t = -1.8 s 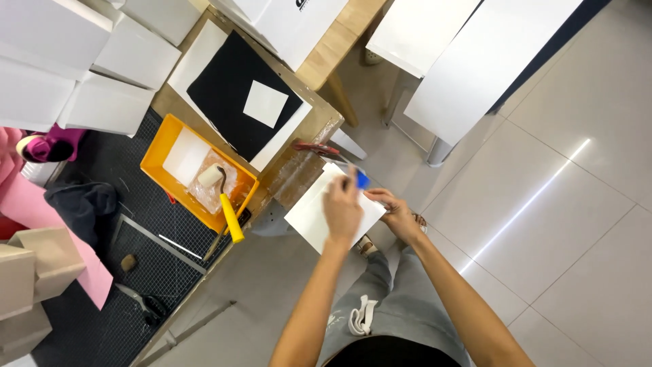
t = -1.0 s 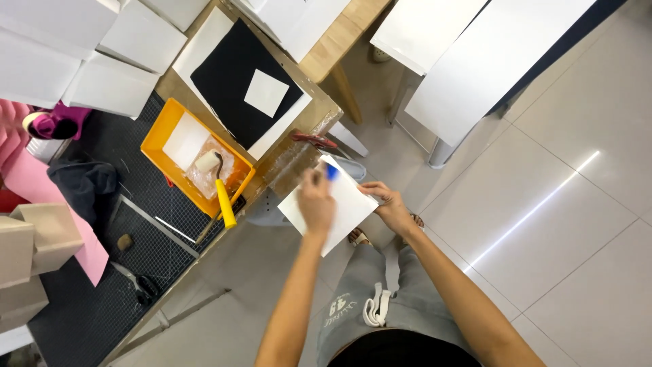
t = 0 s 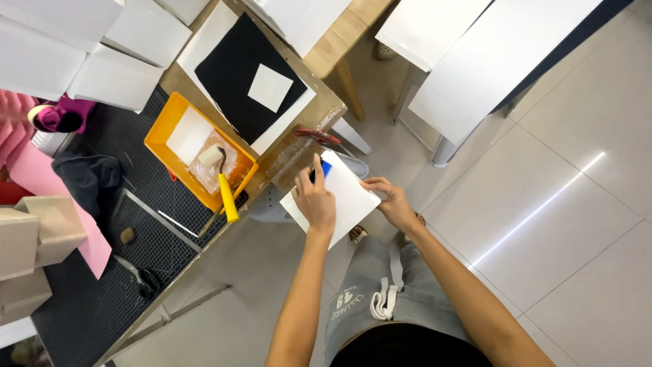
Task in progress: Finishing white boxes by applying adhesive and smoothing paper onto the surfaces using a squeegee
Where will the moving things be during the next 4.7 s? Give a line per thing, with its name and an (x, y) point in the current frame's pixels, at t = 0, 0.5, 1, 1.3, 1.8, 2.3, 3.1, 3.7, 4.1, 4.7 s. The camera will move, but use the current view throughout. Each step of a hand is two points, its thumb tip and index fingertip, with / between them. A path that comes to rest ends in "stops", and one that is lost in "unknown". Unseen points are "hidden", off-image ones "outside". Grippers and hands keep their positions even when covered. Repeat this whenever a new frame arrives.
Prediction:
blue squeegee: (322, 170) (327, 175) (350, 195) (355, 201) (352, 201) (389, 200) (340, 171) (360, 196) (350, 202) (286, 204)
left hand: (319, 183)/(320, 164) (321, 186)/(323, 164) (337, 201)/(344, 181) (342, 207)/(352, 185) (346, 210)/(349, 187) (380, 208)/(363, 185) (338, 227)/(285, 222) (336, 232)/(288, 226) stops
right hand: (362, 206)/(360, 186) (363, 206)/(361, 187) (362, 206)/(360, 187) (362, 206)/(360, 187) (366, 204)/(361, 186) (394, 190)/(385, 173) (342, 181)/(331, 165) (359, 208)/(355, 193) (350, 212)/(344, 199) (293, 202)/(287, 204)

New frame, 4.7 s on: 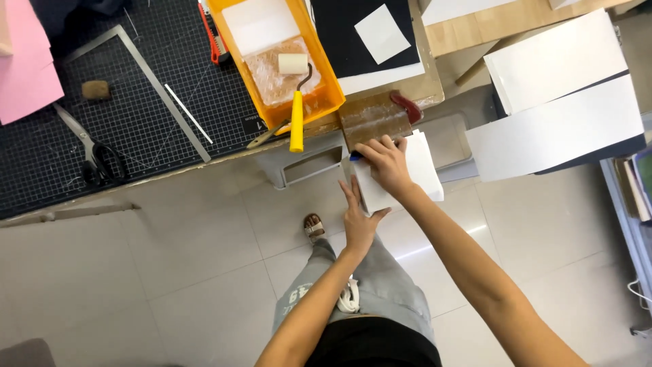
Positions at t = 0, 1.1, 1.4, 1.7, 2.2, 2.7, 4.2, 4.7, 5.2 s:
blue squeegee: (357, 156) (399, 144) (426, 140) (424, 142) (365, 182) (425, 184) (351, 155) (355, 195) (412, 145)
left hand: (390, 208)/(339, 180) (391, 205)/(347, 172) stops
right hand: (367, 159)/(358, 157) (390, 157)/(394, 147) (414, 149)/(418, 136) (409, 151)/(417, 136) (407, 180)/(408, 166) (418, 194)/(428, 178) (359, 166)/(351, 161) (360, 200)/(353, 177) (403, 154)/(407, 138)

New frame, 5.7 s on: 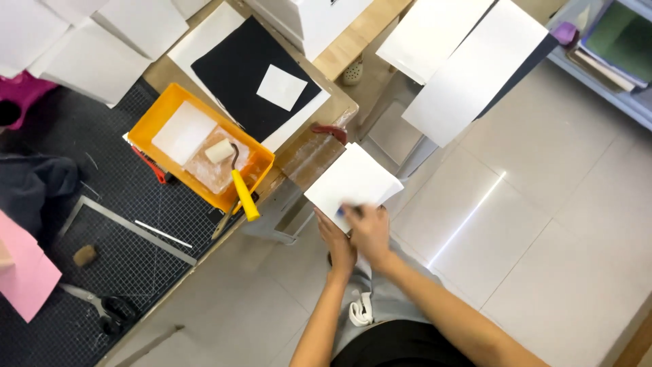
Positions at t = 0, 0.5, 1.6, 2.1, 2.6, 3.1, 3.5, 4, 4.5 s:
blue squeegee: (344, 212) (408, 166) (354, 135) (382, 166) (354, 151) (363, 179) (345, 210) (390, 176) (329, 224)
left hand: (360, 221)/(315, 209) (401, 194)/(397, 176) (366, 223)/(330, 209) (388, 198)/(353, 170) (382, 200)/(346, 171) (366, 210)/(316, 197) (364, 218)/(312, 207) (360, 221)/(308, 213) (359, 221)/(302, 217)
right hand: (353, 214)/(347, 203) (406, 172)/(406, 152) (353, 144)/(350, 122) (377, 164)/(374, 146) (364, 158)/(352, 151) (373, 178)/(357, 173) (360, 209)/(347, 196) (383, 187)/(376, 177) (339, 221)/(327, 218)

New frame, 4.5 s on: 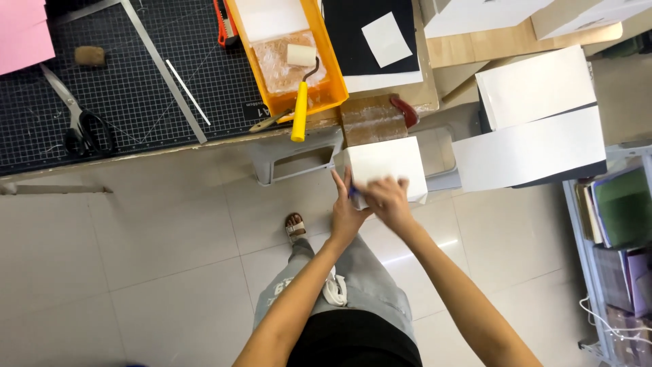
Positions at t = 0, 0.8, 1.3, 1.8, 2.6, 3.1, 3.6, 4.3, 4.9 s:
blue squeegee: (354, 192) (351, 154) (412, 167) (353, 164) (423, 173) (436, 161) (422, 163) (410, 190) (424, 151)
left hand: (378, 207)/(332, 170) (371, 205)/(332, 170) (375, 209)/(333, 168) (376, 207)/(331, 170) (382, 206)/(337, 169) (375, 210)/(333, 175) (404, 197)/(375, 163) (406, 192)/(372, 160) (383, 210)/(343, 172)
right hand: (363, 195)/(357, 186) (363, 163)/(367, 142) (403, 177)/(414, 157) (357, 176)/(352, 165) (424, 179)/(423, 165) (426, 165)/(439, 143) (421, 158)/(424, 145) (416, 185)/(411, 176) (424, 159)/(430, 139)

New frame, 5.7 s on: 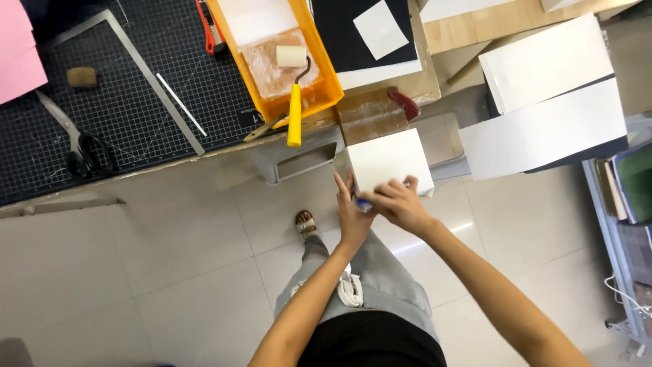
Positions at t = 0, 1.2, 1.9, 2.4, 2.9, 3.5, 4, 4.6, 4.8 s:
blue squeegee: (364, 202) (438, 186) (424, 184) (414, 148) (420, 151) (414, 158) (412, 144) (419, 146) (360, 155)
left hand: (384, 204)/(333, 173) (369, 212)/(361, 184) (418, 206)/(418, 164) (419, 193)/(403, 157) (419, 194)/(398, 156) (399, 204)/(361, 161) (389, 204)/(348, 166) (388, 204)/(350, 172) (383, 206)/(352, 176)
right hand: (371, 195)/(362, 189) (426, 189)/(445, 176) (418, 165)/(414, 177) (416, 150)/(419, 142) (420, 155)/(422, 148) (414, 159)/(417, 152) (399, 148)/(414, 131) (404, 150)/(420, 135) (360, 160)/(371, 142)

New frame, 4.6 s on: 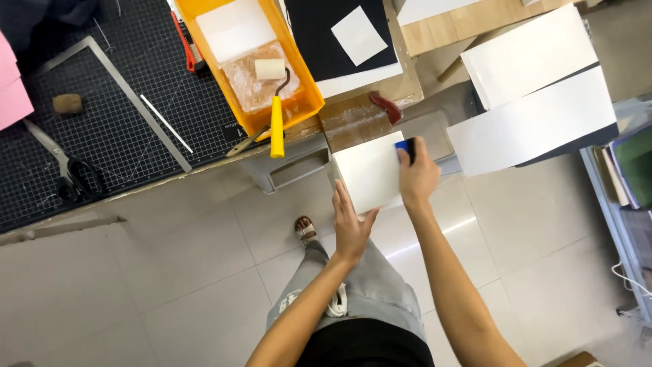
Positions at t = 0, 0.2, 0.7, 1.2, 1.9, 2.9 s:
blue squeegee: (406, 149) (348, 163) (423, 181) (364, 199) (435, 185) (372, 186)
left hand: (378, 210)/(338, 180) (373, 212)/(340, 184) (371, 212)/(342, 186) (365, 214)/(344, 189) (412, 209)/(421, 179) (346, 197)/(319, 173)
right hand: (391, 154)/(406, 139) (348, 167)/(358, 148) (408, 186)/(424, 173) (368, 205)/(381, 189) (430, 192)/(435, 179) (376, 182)/(365, 175)

